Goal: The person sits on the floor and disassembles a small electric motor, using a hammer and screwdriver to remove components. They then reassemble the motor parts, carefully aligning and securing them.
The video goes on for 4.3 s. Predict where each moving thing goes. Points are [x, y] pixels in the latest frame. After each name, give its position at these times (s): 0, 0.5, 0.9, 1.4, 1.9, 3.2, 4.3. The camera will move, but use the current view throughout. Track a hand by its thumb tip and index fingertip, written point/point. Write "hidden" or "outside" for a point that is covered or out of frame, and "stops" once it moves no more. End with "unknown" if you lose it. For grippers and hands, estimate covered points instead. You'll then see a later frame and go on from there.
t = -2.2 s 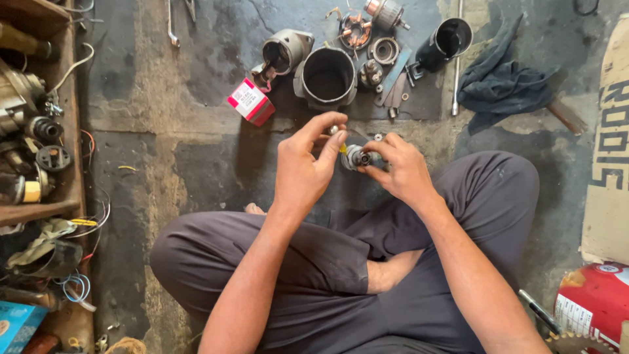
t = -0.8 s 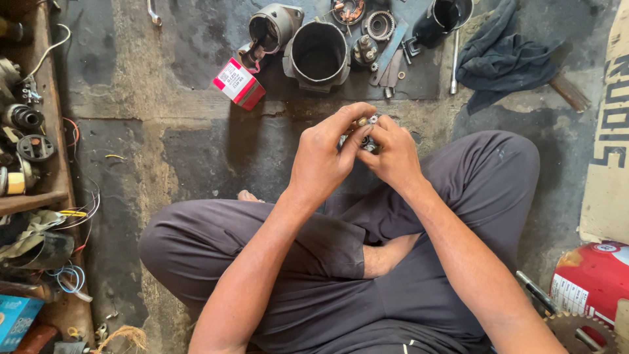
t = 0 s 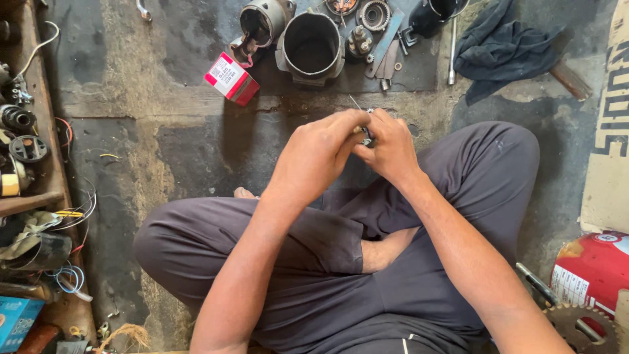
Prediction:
left hand: [361, 136]/[361, 121] [361, 135]/[366, 122] [352, 142]/[364, 130] [363, 131]/[370, 116] [353, 137]/[361, 122] [370, 134]/[373, 127] [365, 129]/[369, 124]

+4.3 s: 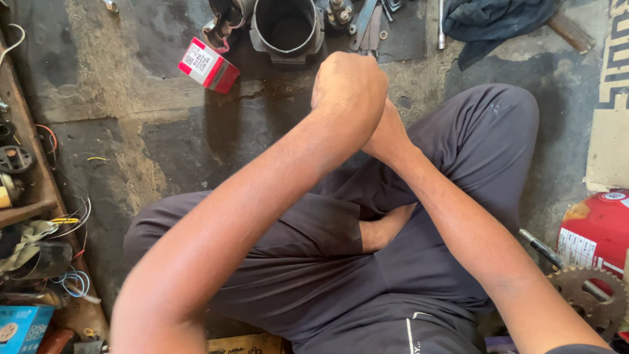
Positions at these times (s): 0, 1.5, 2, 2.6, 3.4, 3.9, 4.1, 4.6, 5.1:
screwdriver with pale olive handle: hidden hidden hidden [388, 138] [366, 146] [351, 137] [344, 149] [335, 163] [360, 158]
left hand: [351, 107]/[355, 102] [334, 116]/[336, 112] [345, 110]/[347, 101] [351, 100]/[353, 95] [352, 107]/[353, 96] [351, 109]/[353, 97] [350, 109]/[352, 98] [348, 109]/[350, 102] [341, 107]/[342, 101]
right hand: [340, 120]/[348, 99] [341, 120]/[345, 107] [343, 120]/[348, 112] [384, 130]/[392, 111] [364, 139]/[366, 126] [345, 133]/[356, 127] [338, 142]/[355, 144] [334, 149]/[344, 142] [352, 144]/[355, 132]

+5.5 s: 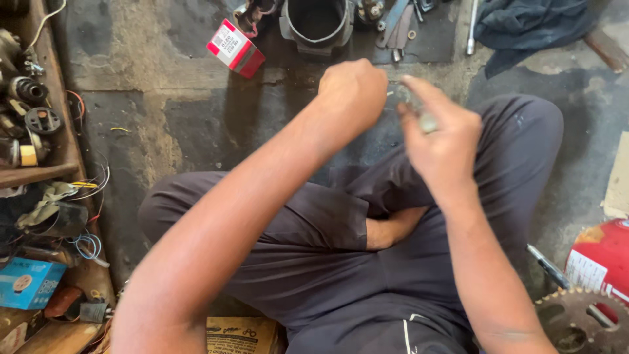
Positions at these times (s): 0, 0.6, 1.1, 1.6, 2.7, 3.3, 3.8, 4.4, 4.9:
yellow tester screwdriver with white cap: hidden [310, 73] [362, 68] [359, 82] [363, 94] [357, 86] [354, 88] hidden hidden
screwdriver with pale olive handle: [421, 115] [382, 105] [380, 106] [381, 105] [378, 105] [381, 105] stops
metal starter drive gear assembly: hidden [358, 100] [369, 103] [371, 102] hidden hidden hidden [371, 98] hidden
left hand: [366, 102]/[367, 95] [316, 91]/[315, 62] [362, 85]/[366, 44] [364, 89]/[358, 64] [363, 95]/[357, 79] [365, 81]/[354, 96] [381, 64]/[369, 67] [352, 39]/[354, 80] [371, 41]/[370, 78]
right hand: [402, 110]/[405, 86] [360, 115]/[362, 88] [363, 114]/[369, 94] [364, 114]/[366, 90] [364, 112]/[369, 96] [365, 112]/[373, 92] [368, 104]/[377, 88] [360, 108]/[375, 93] [364, 109]/[374, 92]

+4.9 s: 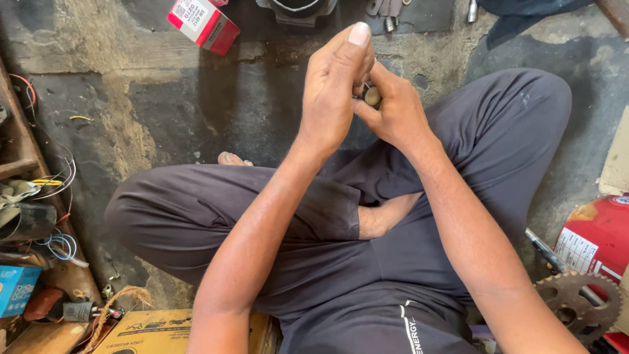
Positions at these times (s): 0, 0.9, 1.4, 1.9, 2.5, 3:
screwdriver with pale olive handle: [371, 95] [371, 98] [375, 96] [385, 106] [400, 121] [386, 108]
left hand: [356, 33]/[356, 74] [375, 28]/[362, 80] [382, 48]/[359, 87] [369, 75]/[354, 97] [356, 60]/[344, 92] [358, 62]/[347, 92]
right hand: [350, 102]/[362, 82] [355, 106]/[370, 94] [354, 98]/[365, 78] [358, 102]/[368, 84] [391, 118]/[395, 110] [375, 108]/[382, 101]

